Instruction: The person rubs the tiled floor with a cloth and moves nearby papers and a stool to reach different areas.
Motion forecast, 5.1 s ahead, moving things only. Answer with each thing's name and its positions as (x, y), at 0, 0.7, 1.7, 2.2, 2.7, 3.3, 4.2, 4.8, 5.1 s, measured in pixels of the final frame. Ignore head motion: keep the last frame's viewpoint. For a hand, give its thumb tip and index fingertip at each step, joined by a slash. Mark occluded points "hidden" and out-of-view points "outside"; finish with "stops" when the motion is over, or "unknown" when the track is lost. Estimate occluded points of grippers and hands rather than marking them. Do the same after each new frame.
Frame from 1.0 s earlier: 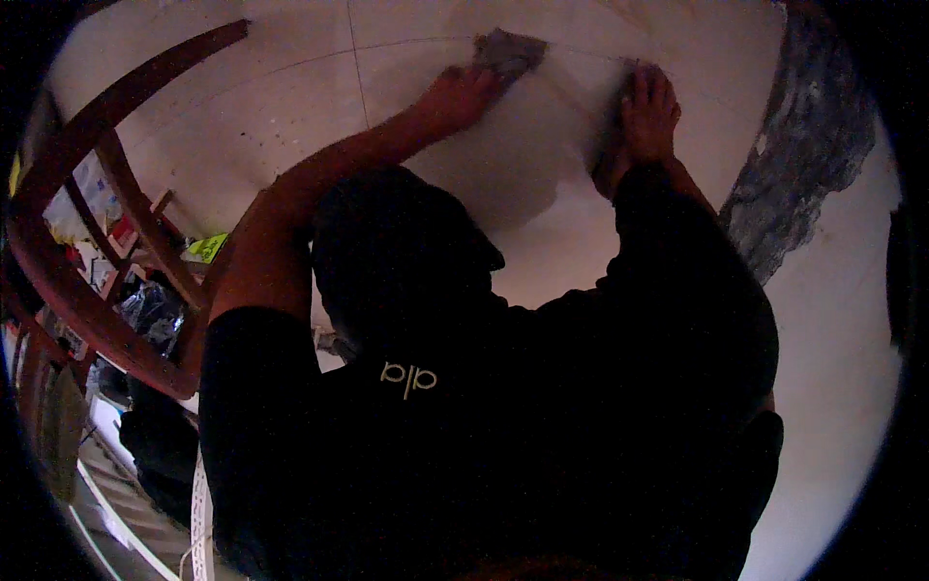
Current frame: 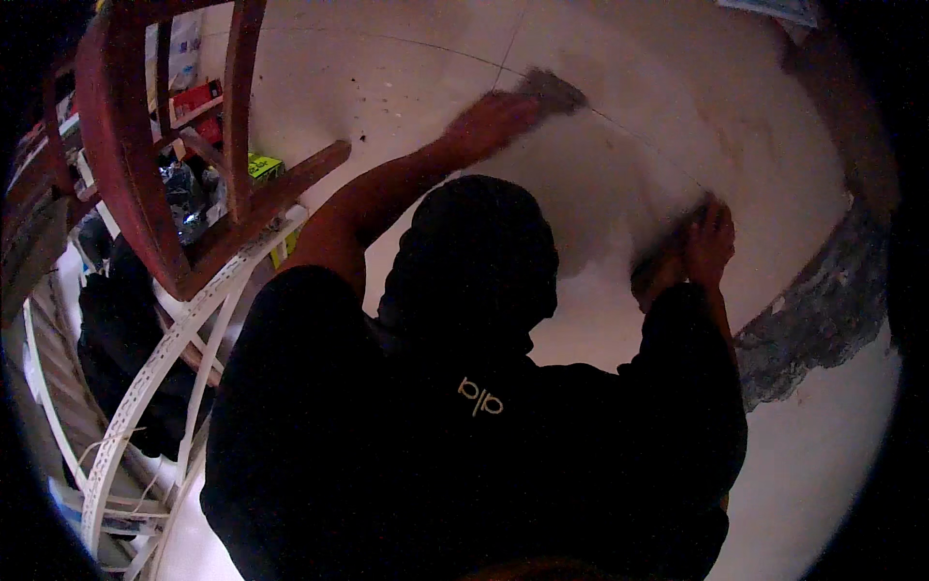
gray cleaning cloth: (549, 93) (457, 176) (393, 151) (383, 101) (362, 69) (397, 106) (348, 79) (353, 72) (359, 70)
left hand: (512, 121)/(527, 102) (443, 179)/(448, 169) (383, 144)/(388, 145) (390, 129)/(381, 109) (371, 78)/(372, 72) (400, 109)/(391, 90) (356, 70)/(350, 55) (381, 97)/(353, 70) (386, 94)/(362, 69)

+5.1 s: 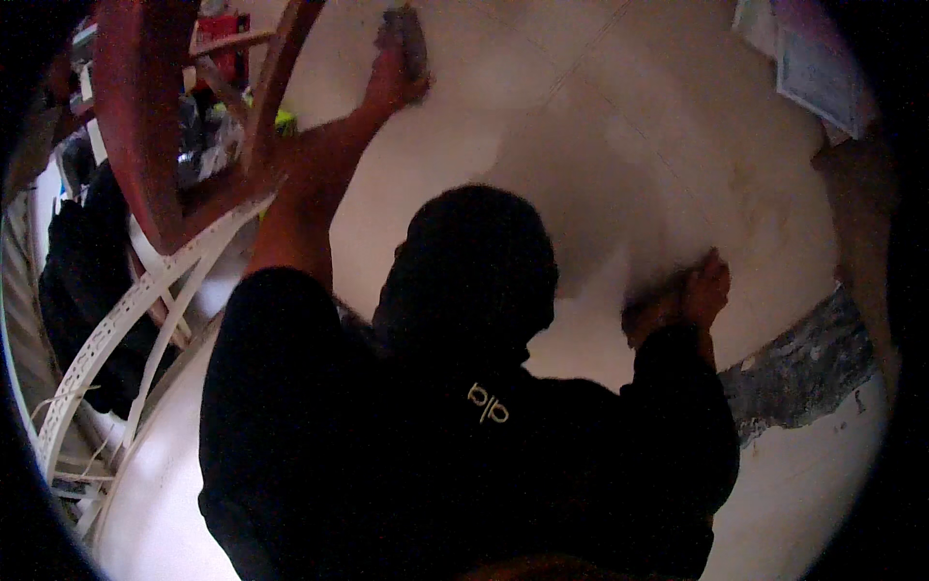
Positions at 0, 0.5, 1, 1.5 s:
gray cleaning cloth: (405, 44) (499, 46) (448, 28) (484, 16)
left hand: (425, 76)/(408, 44) (501, 78)/(512, 57) (443, 16)/(435, 5) outside
right hand: (696, 270)/(717, 249) (692, 272)/(713, 251) (691, 272)/(710, 251) (741, 148)/(735, 134)

